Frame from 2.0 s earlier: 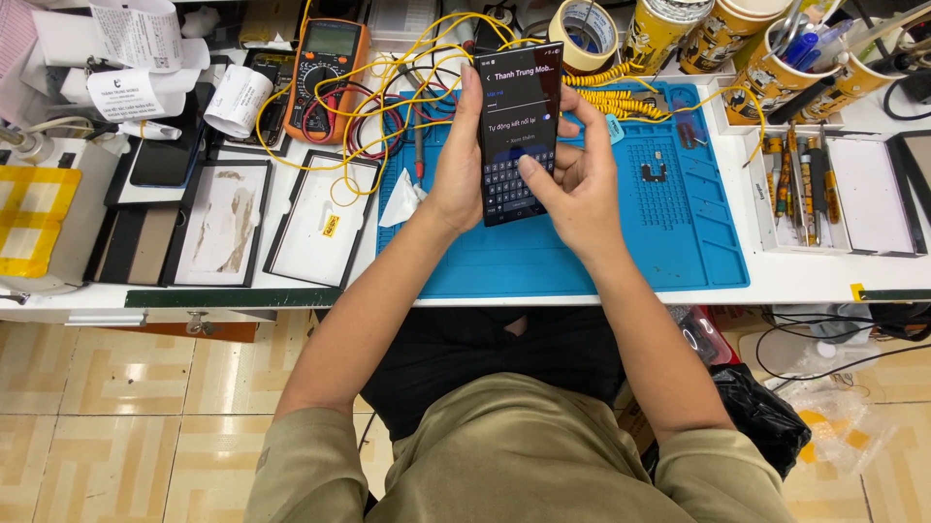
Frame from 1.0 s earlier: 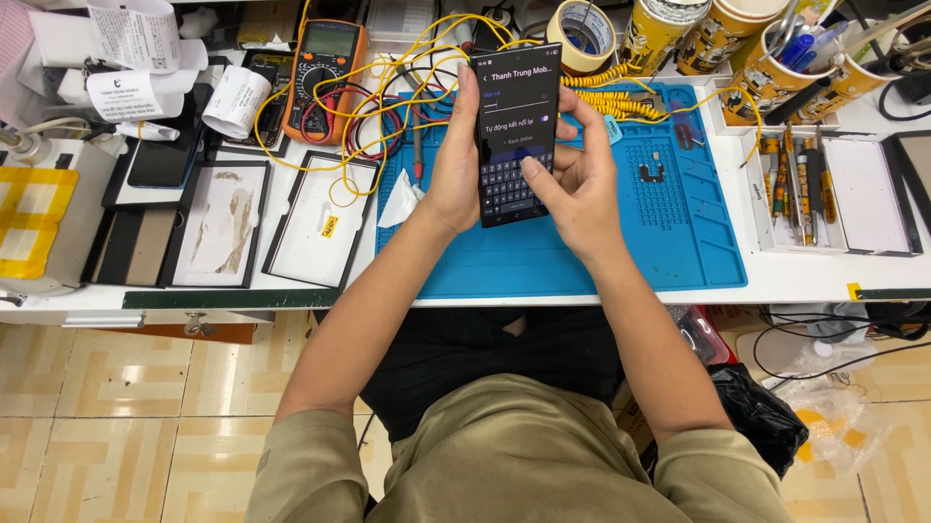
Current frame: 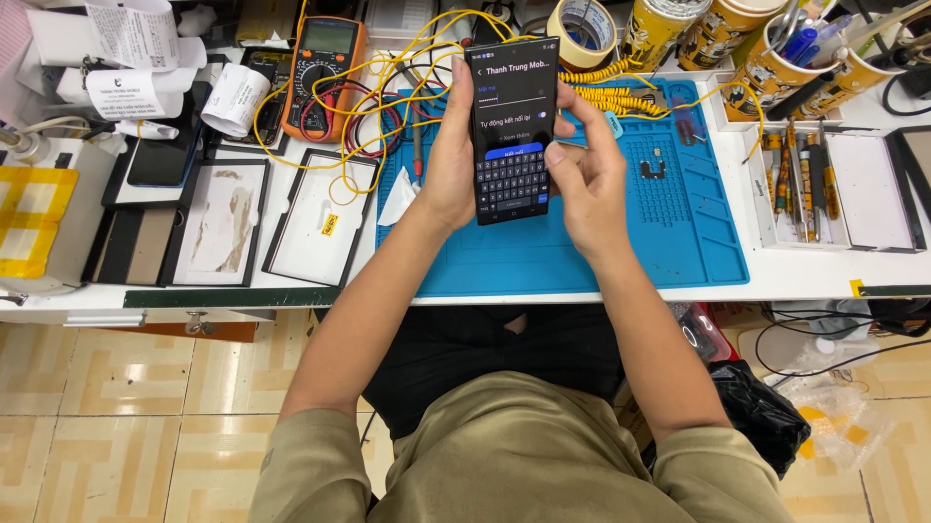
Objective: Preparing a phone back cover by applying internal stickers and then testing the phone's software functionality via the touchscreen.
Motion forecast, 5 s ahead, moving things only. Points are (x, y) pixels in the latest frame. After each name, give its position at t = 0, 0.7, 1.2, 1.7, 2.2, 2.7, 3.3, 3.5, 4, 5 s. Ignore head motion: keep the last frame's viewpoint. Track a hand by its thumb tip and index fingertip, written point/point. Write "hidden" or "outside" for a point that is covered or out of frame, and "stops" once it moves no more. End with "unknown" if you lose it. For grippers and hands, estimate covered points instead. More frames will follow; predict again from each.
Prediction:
black touchscreen smartphone: (512, 132) (502, 125) (507, 63) (499, 90) (500, 92) (497, 92) (499, 93) (498, 94) (503, 99) (503, 102)
left hand: (461, 66)/(540, 78) (445, 56)/(556, 83) outside/(550, 20) (441, 8)/(557, 48) (439, 10)/(543, 43) (437, 11)/(547, 45) (438, 14)/(551, 45) (438, 12)/(550, 39) (445, 16)/(558, 37) (451, 19)/(566, 59)
right hand: (550, 146)/(556, 95) (587, 114)/(572, 87) (566, 49)/(536, 15) (546, 94)/(536, 14) (547, 103)/(537, 19) (548, 101)/(536, 20) (551, 97)/(539, 20) (603, 86)/outside (577, 111)/(558, 25) (587, 107)/(571, 14)

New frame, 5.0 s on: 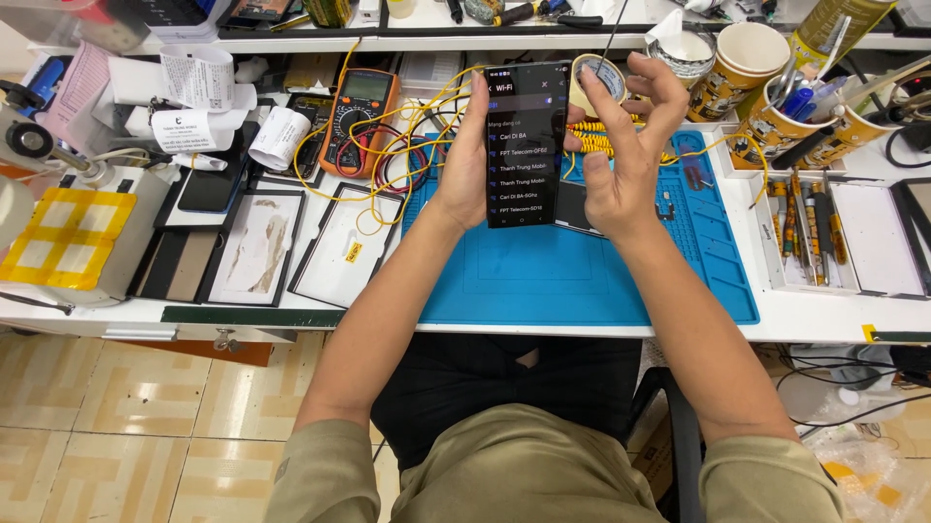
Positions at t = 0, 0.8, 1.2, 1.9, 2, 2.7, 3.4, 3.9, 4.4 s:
left hand: (481, 77)/(581, 112) (477, 76)/(572, 98) (477, 76)/(574, 101) (481, 77)/(572, 91) (481, 78)/(574, 91) (482, 78)/(574, 96) (481, 78)/(571, 92) (480, 77)/(573, 92) (487, 81)/(578, 106)
right hand: (599, 153)/(586, 75) (599, 153)/(582, 78) (597, 153)/(578, 81) (598, 150)/(577, 82) (601, 151)/(577, 82) (600, 150)/(576, 82) (600, 149)/(577, 82) (601, 151)/(578, 81) (597, 151)/(570, 85)

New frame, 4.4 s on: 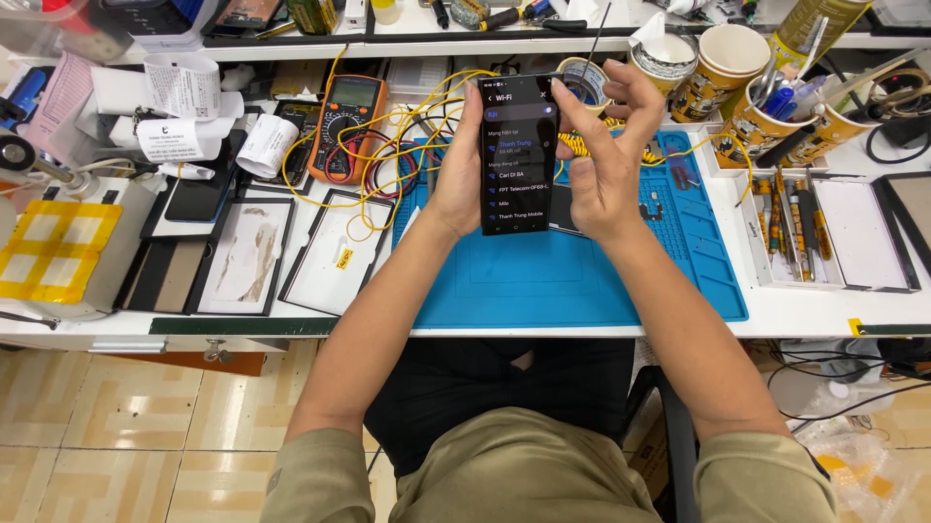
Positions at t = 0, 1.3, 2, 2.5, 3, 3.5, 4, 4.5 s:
left hand: (473, 88)/(564, 111) (485, 96)/(547, 97) (472, 89)/(552, 102) (463, 83)/(546, 110) (487, 94)/(558, 106) (465, 84)/(540, 92) (462, 82)/(558, 111) (466, 83)/(559, 116)
right hand: (583, 154)/(555, 90) (542, 172)/(525, 101) (548, 144)/(572, 70) (522, 169)/(563, 65) (513, 173)/(511, 110) (576, 126)/(583, 57) (515, 179)/(557, 67) (522, 168)/(563, 63)

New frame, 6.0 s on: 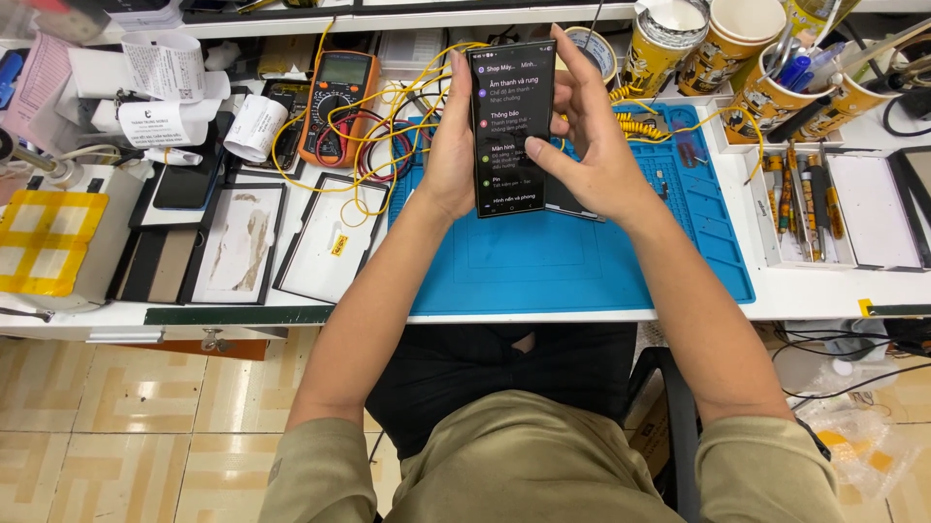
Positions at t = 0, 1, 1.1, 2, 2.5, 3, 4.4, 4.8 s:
left hand: (457, 58)/(537, 85) (458, 58)/(560, 93) (457, 58)/(546, 85) (460, 60)/(561, 89) (456, 60)/(536, 83) (457, 60)/(538, 90) (458, 61)/(544, 86) (461, 62)/(559, 89)

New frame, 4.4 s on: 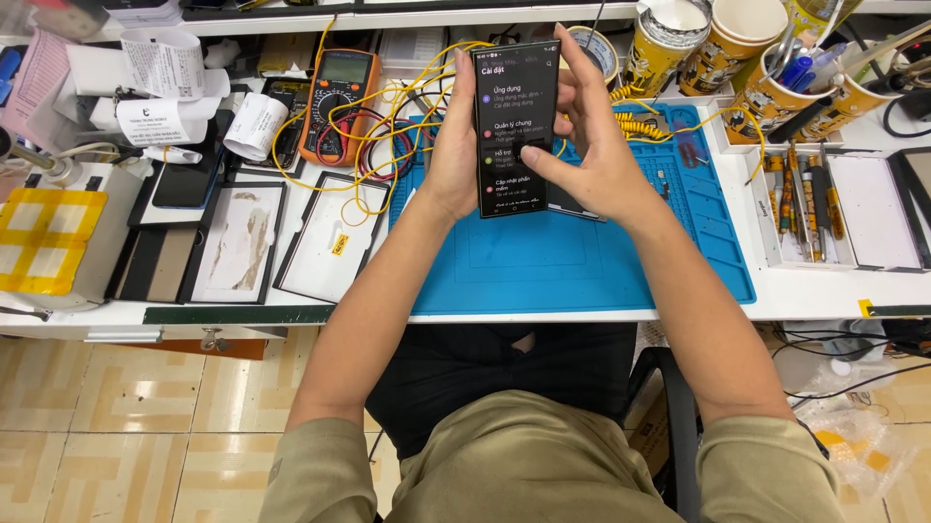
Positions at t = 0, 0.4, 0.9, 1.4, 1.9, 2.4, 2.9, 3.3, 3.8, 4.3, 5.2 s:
black touchscreen smartphone: (515, 129) (516, 129) (515, 130) (514, 125) (489, 217) (485, 258) (479, 255) (477, 256) (482, 258) (486, 260) (491, 245)
left hand: (461, 57)/(547, 83) (464, 58)/(562, 86) (463, 59)/(562, 85) (460, 54)/(559, 86) (430, 157)/(522, 160) (422, 207)/(503, 202) (418, 211)/(494, 202) (418, 211)/(498, 204) (434, 210)/(502, 208) (438, 214)/(486, 206) (438, 193)/(518, 192)
right hand: (525, 142)/(563, 33) (525, 142)/(565, 31) (523, 146)/(564, 32) (542, 131)/(568, 40) (536, 314)/(521, 254) (533, 342)/(512, 279) (544, 361)/(524, 311) (544, 357)/(534, 306) (516, 326)/(517, 298) (514, 296)/(503, 218) (565, 280)/(527, 204)

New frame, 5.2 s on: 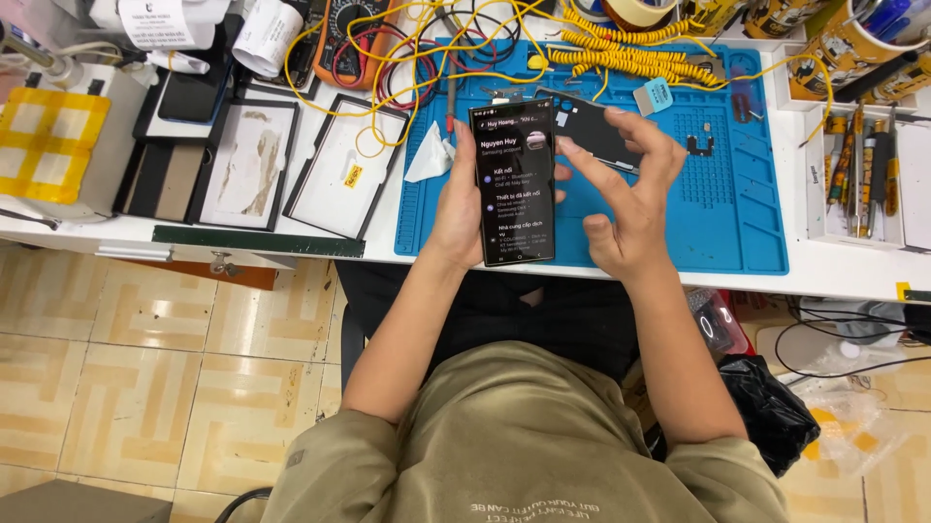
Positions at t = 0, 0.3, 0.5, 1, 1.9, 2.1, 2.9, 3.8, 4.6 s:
black touchscreen smartphone: (515, 185) (561, 65) (555, 66) (553, 81) (552, 84) (551, 84) (553, 86) (560, 96) (554, 88)
left hand: (463, 120)/(550, 127) outside/(602, 12) outside/(596, 10) outside/(614, 26) outside/(614, 29) outside/(619, 36) outside/(617, 38) (515, 10)/(596, 30) (505, 3)/(615, 40)
right hand: (594, 226)/(562, 139) (634, 105)/(607, 17) (613, 64)/outside (561, 101)/outside (561, 108)/outside (564, 102)/outside (562, 105)/outside (616, 66)/outside (578, 86)/outside

